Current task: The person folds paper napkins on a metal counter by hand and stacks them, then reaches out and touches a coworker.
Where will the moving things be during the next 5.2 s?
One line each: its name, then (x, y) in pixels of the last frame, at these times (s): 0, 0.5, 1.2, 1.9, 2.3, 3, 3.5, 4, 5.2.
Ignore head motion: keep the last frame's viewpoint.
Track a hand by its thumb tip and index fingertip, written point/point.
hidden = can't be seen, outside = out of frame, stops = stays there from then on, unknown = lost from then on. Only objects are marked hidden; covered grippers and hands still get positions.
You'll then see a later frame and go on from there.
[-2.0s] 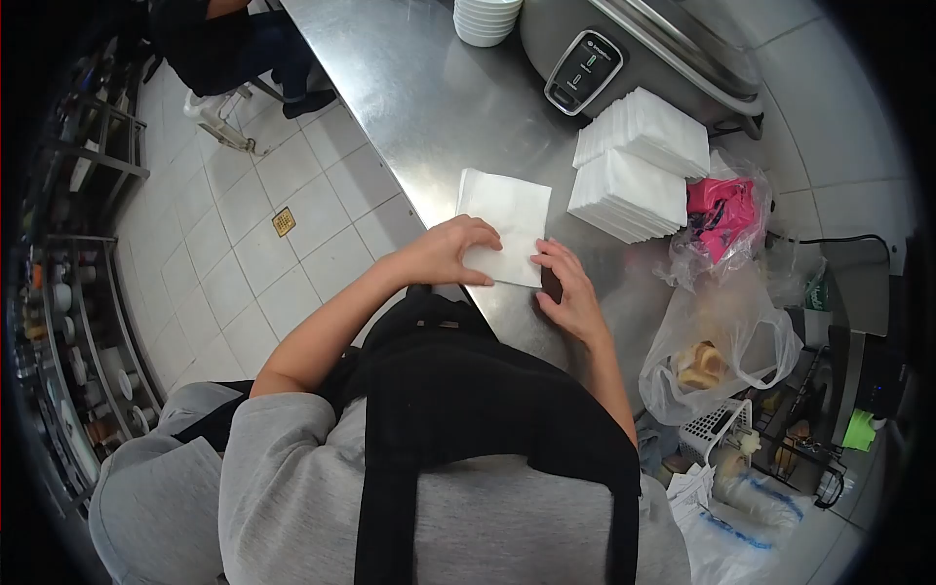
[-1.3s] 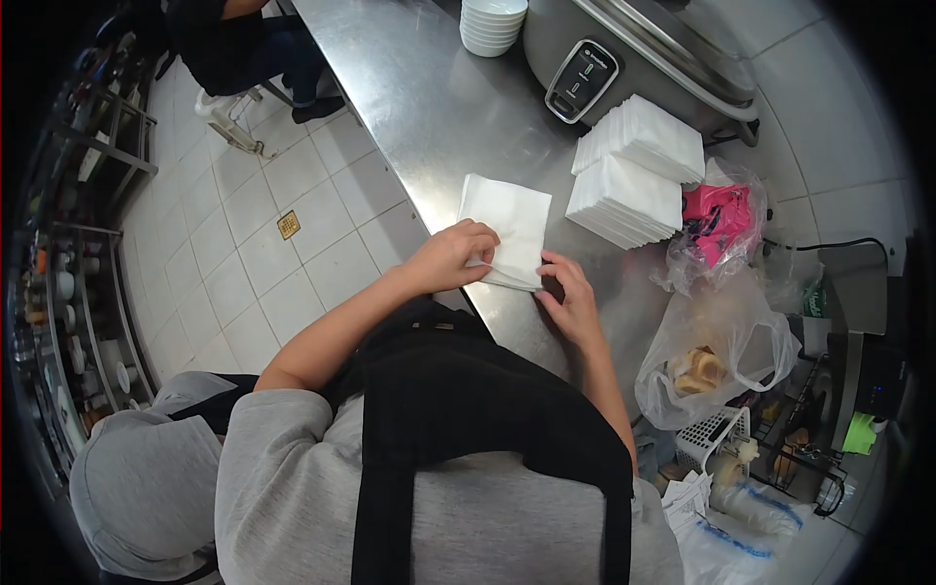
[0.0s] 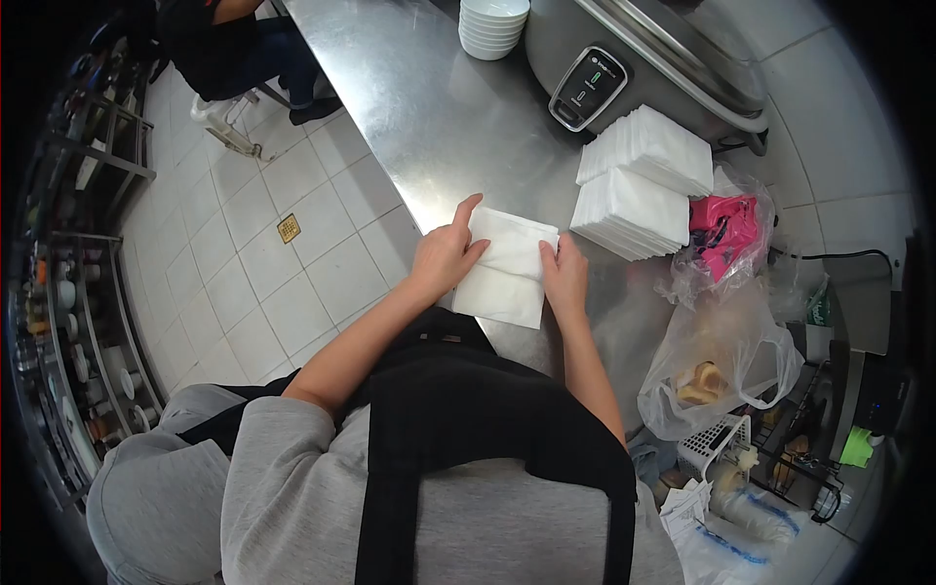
white paper napkin: (513, 246) (516, 248) (518, 243) (549, 251) (672, 204) (653, 209) stops
white paper napkin: (497, 300) (497, 300) (497, 300) (497, 300) (497, 300) (497, 300) (519, 283) (511, 276) (519, 239)
left hand: (485, 241)/(476, 195) (494, 222)/(501, 176) (489, 270)/(508, 232) (521, 249)/(522, 201) (643, 185)/(627, 159) (632, 187)/(603, 156) (484, 281)/(494, 249) (477, 292)/(474, 287) (484, 242)/(476, 195)
right hand: (543, 238)/(552, 244) (543, 236)/(555, 241) (518, 288)/(533, 250) (612, 275)/(614, 249) (699, 211)/(717, 200) (711, 222)/(689, 201) (553, 308)/(560, 277) (537, 298)/(539, 295) (546, 236)/(552, 246)

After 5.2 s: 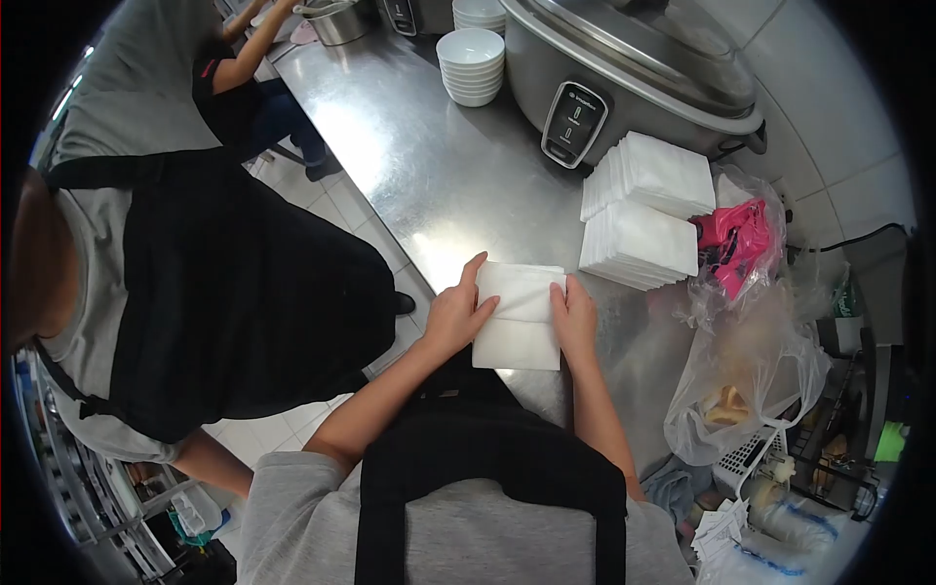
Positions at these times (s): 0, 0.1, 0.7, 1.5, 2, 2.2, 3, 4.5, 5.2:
white paper napkin: (521, 294) (521, 291) (524, 269) (535, 292) (516, 322) (598, 302) (660, 240) stops
white paper napkin: (516, 347) (516, 347) (516, 347) (516, 347) (516, 347) (516, 347) (516, 347) (502, 267) (503, 264)
left hand: (493, 296)/(480, 251) (494, 295)/(479, 247) (489, 273)/(493, 230) (521, 319)/(515, 261) (488, 293)/(507, 288) (567, 290)/(572, 266) (621, 224)/(603, 208) (491, 325)/(504, 295) (488, 296)/(497, 283)
right hand: (553, 281)/(562, 290) (554, 278)/(563, 287) (552, 279)/(562, 281) (517, 334)/(537, 285) (536, 316)/(521, 288) (657, 308)/(666, 277) (687, 247)/(707, 226) (526, 316)/(525, 281) (549, 304)/(542, 281)

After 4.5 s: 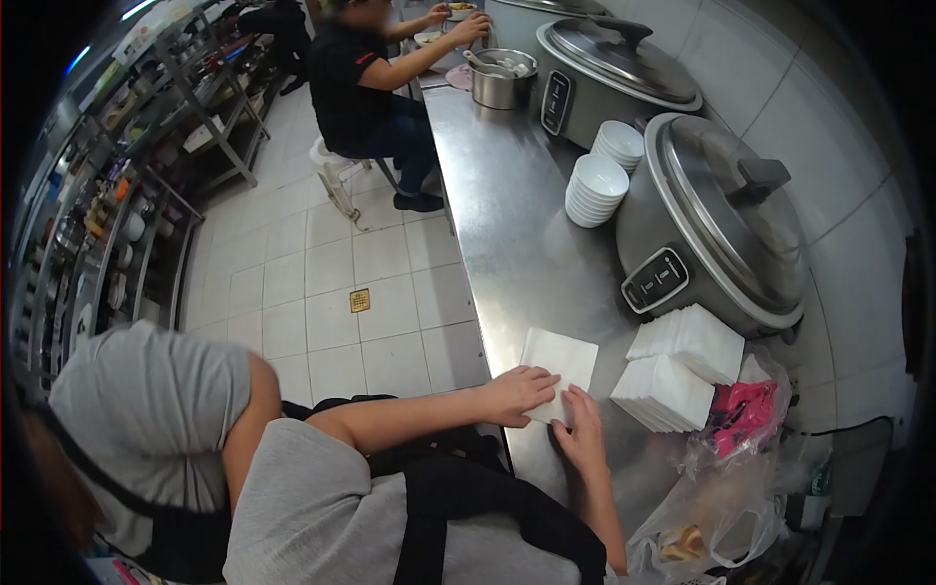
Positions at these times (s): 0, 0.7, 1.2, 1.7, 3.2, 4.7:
white paper napkin: (557, 373) (560, 371) (553, 380) (552, 377) (565, 374) (685, 390)
left hand: (524, 414)/(546, 395) (535, 390)/(546, 383) (532, 365)/(542, 341) (531, 366)/(548, 327) (550, 330)/(567, 369) (550, 388)/(554, 376)
right hand: (557, 418)/(569, 390) (579, 416)/(581, 395) (578, 385)/(584, 390) (583, 377)/(589, 388) (590, 407)/(597, 391) (657, 424)/(666, 412)

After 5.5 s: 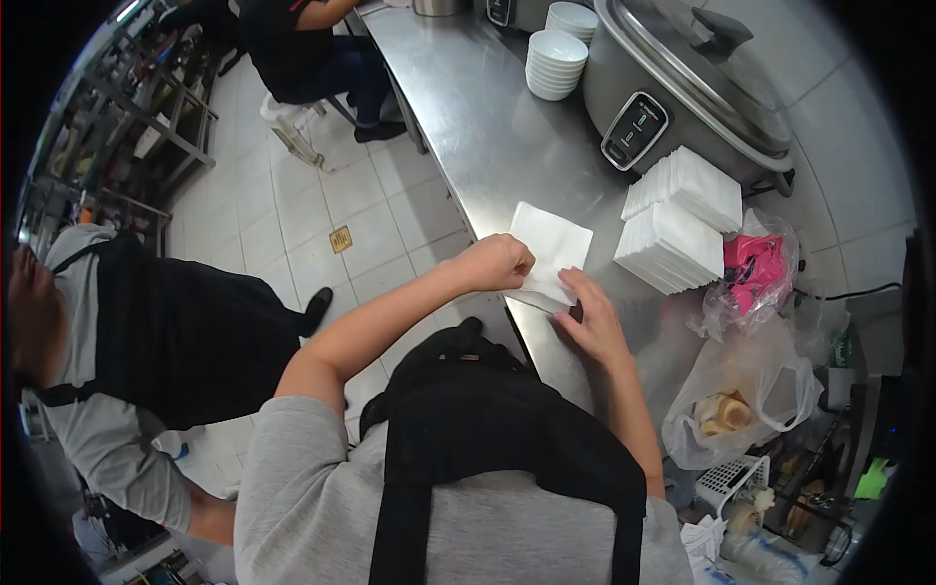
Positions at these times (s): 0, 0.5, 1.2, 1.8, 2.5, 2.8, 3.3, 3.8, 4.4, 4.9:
white paper napkin: (547, 254) (552, 259) (550, 248) (555, 251) (552, 253) (555, 245) (540, 242) (693, 253) (688, 240) (689, 239)
white paper napkin: hidden (546, 294) (546, 294) (546, 294) (546, 294) (546, 294) (546, 294) (546, 294) (546, 294) (558, 268)
left hand: (513, 273)/(516, 271) (524, 287)/(537, 266) (527, 251)/(516, 202) (525, 245)/(524, 196) (560, 286)/(571, 241) (556, 290)/(565, 242) (501, 262)/(501, 263) (670, 246)/(674, 233) (666, 220)/(652, 199) (524, 298)/(533, 291)
right hand: (562, 305)/(563, 279) (576, 290)/(576, 285) (581, 254)/(587, 260) (587, 251)/(592, 254) (587, 248)/(592, 251) (540, 269)/(562, 238) (559, 265)/(555, 239) (728, 272)/(733, 250) (715, 254)/(726, 240) (595, 310)/(592, 295)

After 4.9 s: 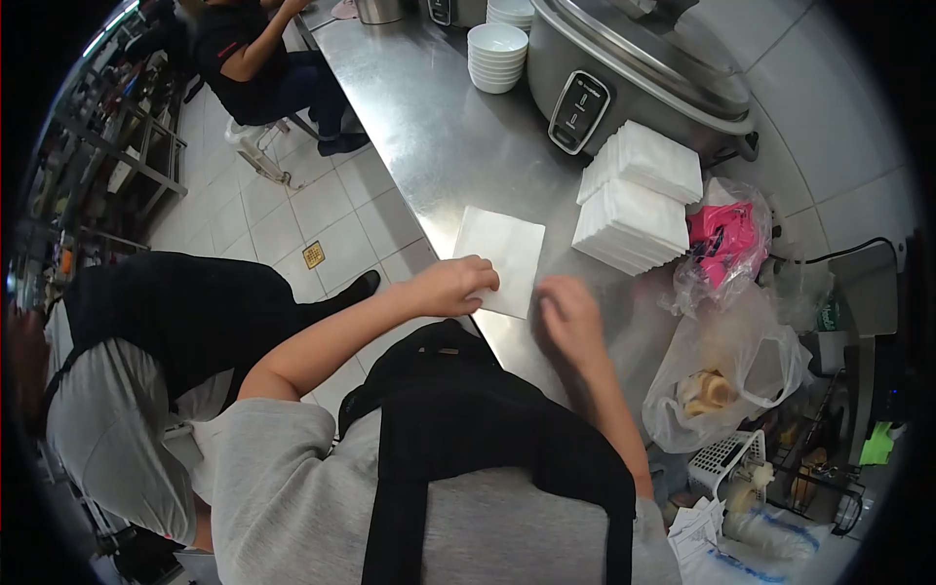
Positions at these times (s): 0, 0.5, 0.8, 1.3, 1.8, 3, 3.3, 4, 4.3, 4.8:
white paper napkin: (497, 260) (485, 253) (490, 261) (495, 258) (498, 250) (493, 246) (523, 219) (658, 212) (656, 208) (649, 214)
left hand: (477, 295)/(486, 287) (481, 280)/(482, 275) (473, 276)/(478, 264) (470, 254)/(462, 231) (472, 250)/(471, 215) (456, 301)/(460, 257) (458, 290)/(464, 251) (636, 200)/(634, 197) (629, 202)/(616, 185) (642, 237)/(616, 171)
right hand: (551, 300)/(546, 284) (540, 293)/(533, 272) (538, 282)/(535, 273) (534, 251)/(544, 257) (534, 251)/(545, 254) (512, 276)/(499, 238) (536, 247)/(533, 215) (700, 233)/(727, 216) (690, 229)/(709, 211) (683, 243)/(690, 225)

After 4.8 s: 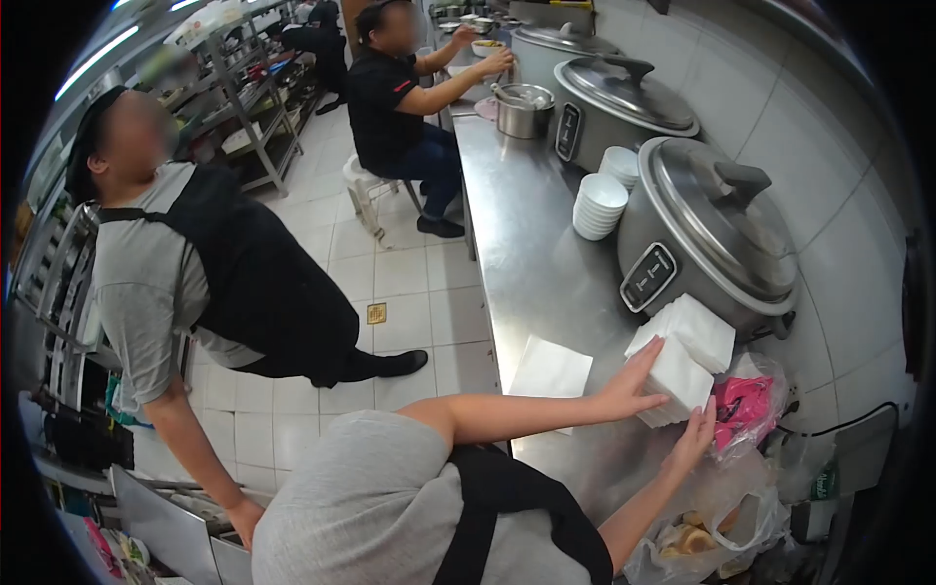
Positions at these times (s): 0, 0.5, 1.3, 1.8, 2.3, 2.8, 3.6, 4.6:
left hand: (667, 392)/(662, 334) (655, 391)/(667, 330) (657, 384)/(676, 366) (533, 385)/(545, 367) (510, 404)/(522, 383) (518, 371)/(524, 366) (534, 373)/(530, 326) (558, 416)/(568, 372)
right hand: (700, 404)/(712, 391) (705, 412)/(717, 399) (694, 403)/(704, 384) (545, 418)/(548, 391) (548, 397)/(547, 391) (594, 393)/(603, 372) (583, 374)/(588, 378) (590, 367)/(597, 373)

